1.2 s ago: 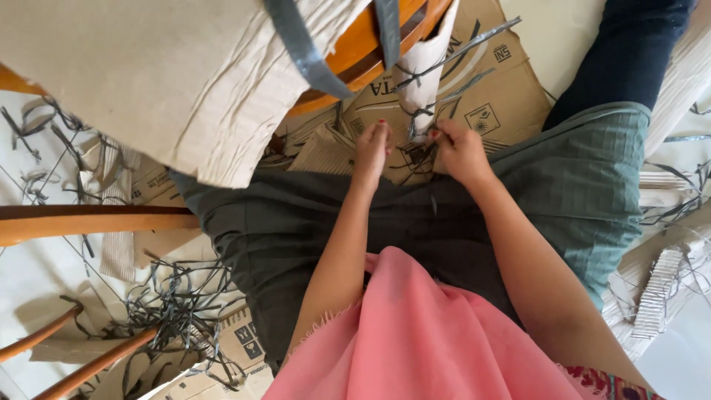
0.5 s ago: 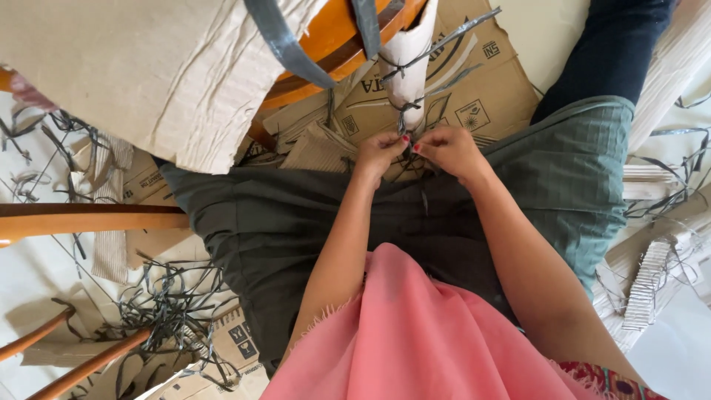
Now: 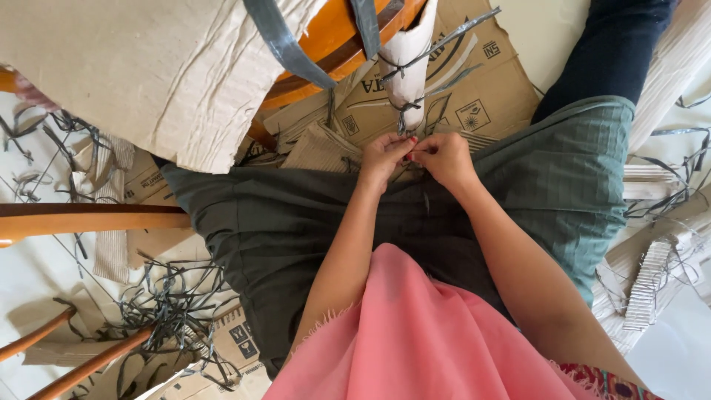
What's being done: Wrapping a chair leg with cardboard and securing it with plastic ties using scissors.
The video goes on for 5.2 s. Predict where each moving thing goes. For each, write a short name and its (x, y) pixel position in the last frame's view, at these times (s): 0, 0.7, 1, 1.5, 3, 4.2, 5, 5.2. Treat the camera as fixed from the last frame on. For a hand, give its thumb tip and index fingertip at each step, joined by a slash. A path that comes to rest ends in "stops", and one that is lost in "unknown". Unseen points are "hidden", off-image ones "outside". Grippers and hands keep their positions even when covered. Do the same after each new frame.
left hand: (416, 141)/(408, 137) (417, 141)/(409, 135) (414, 141)/(406, 136) (412, 141)/(404, 138) (404, 140)/(401, 136) (391, 132)/(399, 139) (400, 142)/(403, 140) (403, 147)/(405, 145)
right hand: (415, 152)/(414, 148) (424, 144)/(420, 140) (422, 136)/(417, 135) (421, 134)/(414, 132) (413, 133)/(416, 130) (431, 140)/(430, 145) (429, 137)/(430, 138) (430, 135)/(431, 137)

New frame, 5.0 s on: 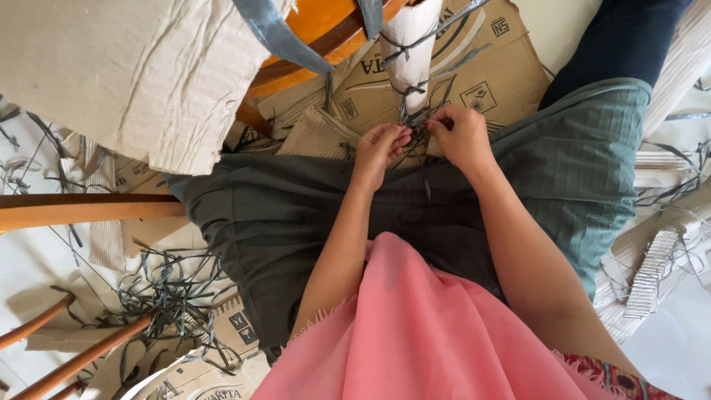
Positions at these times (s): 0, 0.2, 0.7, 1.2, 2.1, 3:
left hand: (401, 127)/(404, 125) (404, 133)/(406, 131) (396, 126)/(400, 130) (395, 131)/(394, 126) (393, 114)/(391, 111) (401, 162)/(398, 154)
right hand: (431, 122)/(433, 123) (433, 120)/(433, 121) (431, 125)/(431, 125) (433, 113)/(435, 112) (445, 106)/(450, 105) (454, 105)/(461, 100)

